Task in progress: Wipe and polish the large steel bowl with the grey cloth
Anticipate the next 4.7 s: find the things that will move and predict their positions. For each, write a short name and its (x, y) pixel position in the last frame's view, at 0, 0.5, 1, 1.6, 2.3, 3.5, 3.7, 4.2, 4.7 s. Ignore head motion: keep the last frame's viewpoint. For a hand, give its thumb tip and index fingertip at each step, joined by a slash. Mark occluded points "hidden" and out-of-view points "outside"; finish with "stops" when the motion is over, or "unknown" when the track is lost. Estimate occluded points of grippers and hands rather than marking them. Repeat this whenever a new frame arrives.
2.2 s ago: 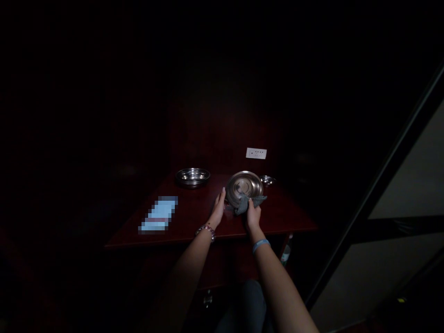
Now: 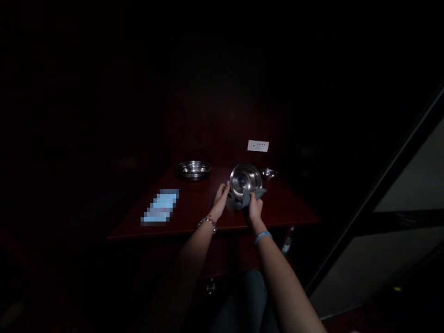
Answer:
large steel bowl: (246, 181) (245, 181) (245, 181) (245, 181) (244, 181) (228, 189) (230, 190) stops
left hand: (229, 183)/(231, 189) (229, 183)/(231, 189) (229, 183)/(231, 189) (229, 184)/(234, 185) (229, 183)/(236, 183) (218, 192)/(220, 191) (218, 192)/(221, 190) (220, 193)/(222, 189) (222, 192)/(223, 188)
right hand: (251, 193)/(247, 194) (251, 193)/(247, 194) (251, 193)/(247, 194) (251, 193)/(246, 195) (250, 192)/(246, 194) (240, 195)/(238, 197) stops

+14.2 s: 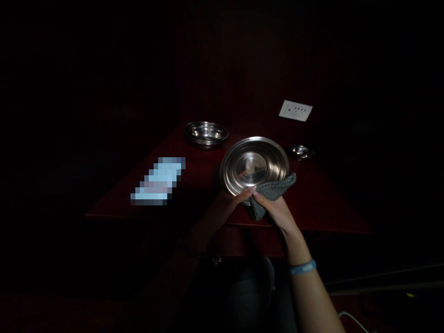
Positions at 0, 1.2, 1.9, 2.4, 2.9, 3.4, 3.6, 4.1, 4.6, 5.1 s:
left hand: (253, 189)/(252, 171) (253, 187)/(251, 171) (253, 187)/(251, 169) (253, 188)/(251, 168) (255, 187)/(253, 170) (253, 185)/(250, 168) (252, 185)/(248, 167) (260, 190)/(254, 172) (264, 197)/(256, 172) (262, 196)/(256, 174)
right hand: (253, 193)/(251, 181) (254, 192)/(253, 179) (253, 193)/(252, 181) (253, 193)/(252, 180) (267, 182)/(260, 173) (272, 180)/(262, 171) stops

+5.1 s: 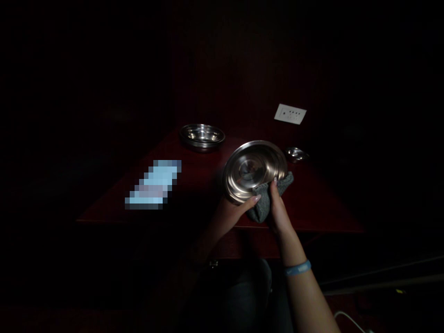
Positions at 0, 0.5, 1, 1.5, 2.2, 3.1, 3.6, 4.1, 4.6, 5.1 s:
left hand: (259, 198)/(253, 176) (256, 193)/(250, 177) (253, 187)/(249, 174) stops
right hand: (271, 181)/(260, 174) (261, 182)/(255, 177) (259, 185)/(252, 177) stops

